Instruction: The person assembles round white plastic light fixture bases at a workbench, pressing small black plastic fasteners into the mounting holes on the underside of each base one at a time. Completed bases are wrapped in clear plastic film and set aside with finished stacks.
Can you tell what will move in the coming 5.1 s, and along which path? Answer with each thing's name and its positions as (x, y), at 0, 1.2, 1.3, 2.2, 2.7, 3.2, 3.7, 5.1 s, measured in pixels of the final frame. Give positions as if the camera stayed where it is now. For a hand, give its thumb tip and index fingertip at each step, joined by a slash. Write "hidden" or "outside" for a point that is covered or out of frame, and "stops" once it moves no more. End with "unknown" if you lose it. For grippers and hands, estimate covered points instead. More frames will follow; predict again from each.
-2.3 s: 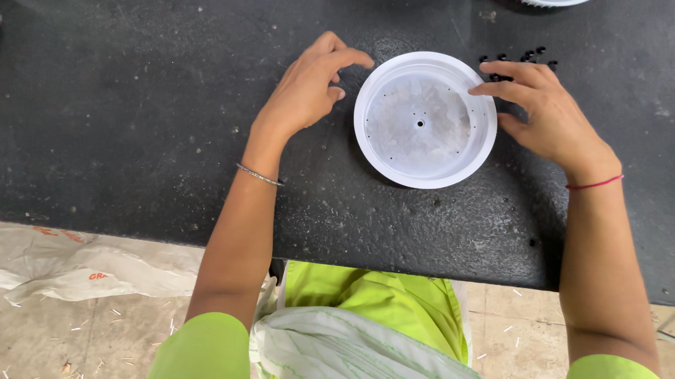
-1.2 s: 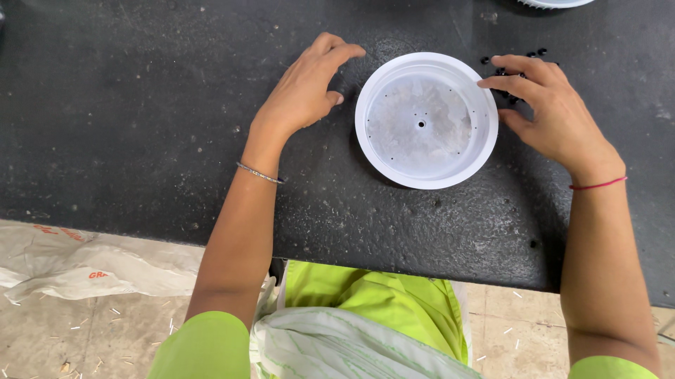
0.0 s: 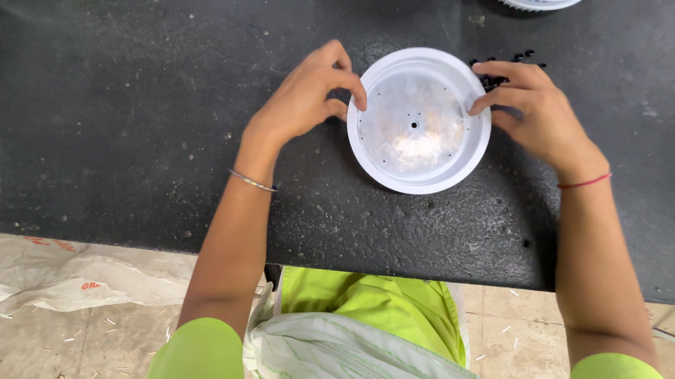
round white plastic fixture base: (419, 121) (390, 107) (388, 108) (386, 113) (386, 113) (384, 113) (378, 114) (374, 112)
small black plastic fastener: hidden hidden hidden hidden hidden hidden (382, 102) (369, 106)
left hand: (349, 121)/(363, 106) (347, 82)/(336, 81) (346, 80)/(336, 79) (345, 83)/(333, 78) (344, 84)/(331, 77) (343, 85)/(330, 82) (335, 86)/(320, 81) (330, 85)/(315, 79)
right hand: (488, 119)/(474, 107) (541, 65)/(537, 54) (528, 71)/(526, 62) (488, 91)/(481, 87) (492, 94)/(487, 84) (477, 98)/(476, 87) (391, 107)/(382, 93) (387, 108)/(373, 100)

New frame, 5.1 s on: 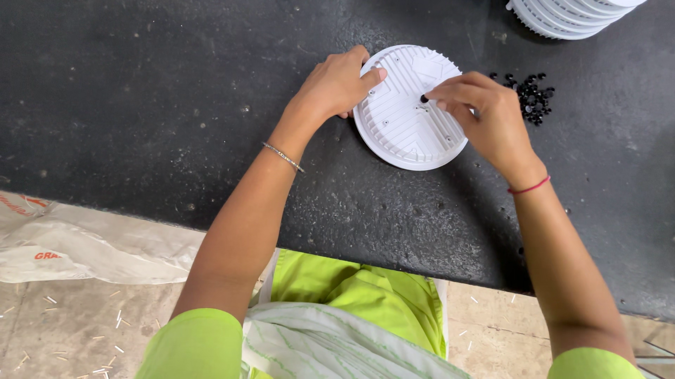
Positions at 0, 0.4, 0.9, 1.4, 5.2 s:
round white plastic fixture base: (416, 106) (420, 99) (421, 104) (403, 94) hidden
left hand: (383, 73)/(363, 65) (389, 68)/(368, 60) (392, 78)/(369, 66) (383, 67)/(374, 25) (335, 45)/outside
right hand: (442, 104)/(430, 94) (462, 109)/(431, 99) (466, 117)/(433, 102) (485, 100)/(473, 83) unknown

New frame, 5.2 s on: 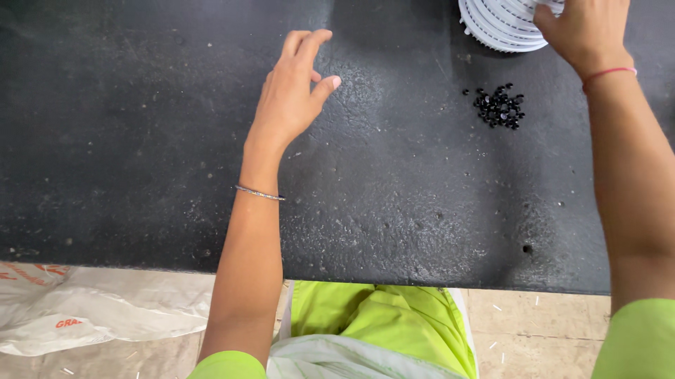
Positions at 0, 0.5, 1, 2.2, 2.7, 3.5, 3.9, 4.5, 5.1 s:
round white plastic fixture base: hidden hidden hidden hidden hidden (307, 30) (442, 124) (443, 121) (459, 133)
clear plastic wrapper: hidden hidden hidden hidden hidden (301, 39) (440, 122) (443, 115) (458, 128)

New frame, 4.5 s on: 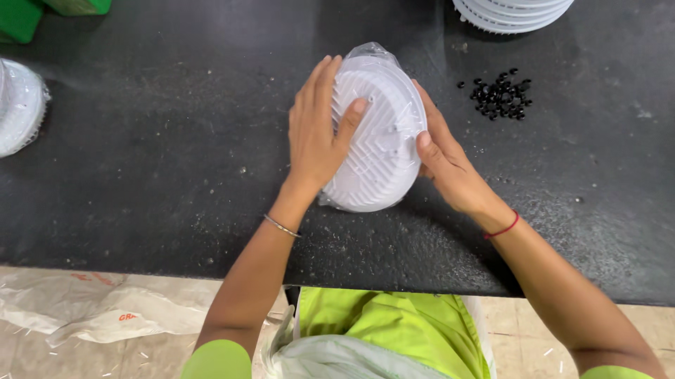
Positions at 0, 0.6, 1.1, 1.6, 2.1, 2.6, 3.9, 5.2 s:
round white plastic fixture base: (371, 133) (368, 146) (370, 148) (369, 145) (367, 140) (369, 134) (356, 135) (367, 134)
clear plastic wrapper: (370, 126) (372, 142) (379, 148) (379, 146) (382, 139) (378, 134) (361, 128) (331, 127)
left hand: (362, 104)/(335, 60) (407, 123)/(387, 98) (418, 170)/(416, 143) (417, 161)/(408, 156) (374, 134)/(367, 125) (412, 128)/(393, 90) (373, 89)/(366, 89) (265, 85)/(267, 86)
right hand: (422, 136)/(416, 90) (430, 149)/(417, 96) (440, 153)/(424, 101) (438, 156)/(425, 103) (429, 160)/(422, 109) (429, 145)/(427, 101) (427, 173)/(435, 153) (427, 135)/(418, 126)

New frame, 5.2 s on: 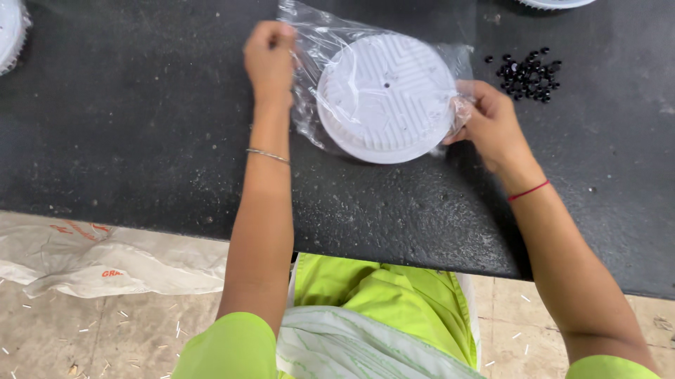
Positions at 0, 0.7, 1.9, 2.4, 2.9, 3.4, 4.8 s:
round white plastic fixture base: (387, 98) (414, 70) (401, 109) (400, 97) (396, 97) (385, 95) (385, 95)
clear plastic wrapper: (353, 84) (333, 94) (326, 51) (300, 52) (301, 59) (280, 62) (279, 55)
left hand: (287, 28)/(289, 30) (334, 99)/(313, 34) (307, 57)/(298, 48) (284, 41)/(270, 26) (288, 46)/(300, 33) (266, 22)/(263, 41) (278, 3)/(262, 20)
right hand: (456, 102)/(446, 92) (476, 85)/(465, 78) (474, 100)/(458, 91) (473, 93)/(464, 80) (467, 106)/(458, 79) (502, 62)/(498, 52) (479, 70)/(479, 57)

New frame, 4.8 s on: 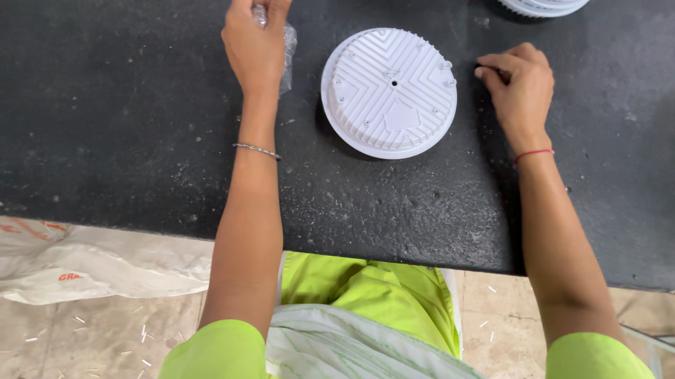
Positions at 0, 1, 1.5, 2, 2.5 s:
clear plastic wrapper: (285, 44) (282, 64) (281, 66) (284, 63) (284, 58)
left hand: outside/(268, 5) (288, 16)/(266, 27) (285, 15)/(263, 24) (286, 5)/(268, 17) outside/(284, 6)
right hand: (482, 72)/(483, 59) (394, 87)/(384, 70) (407, 85)/(388, 69) (424, 87)/(391, 80) (428, 89)/(396, 85)

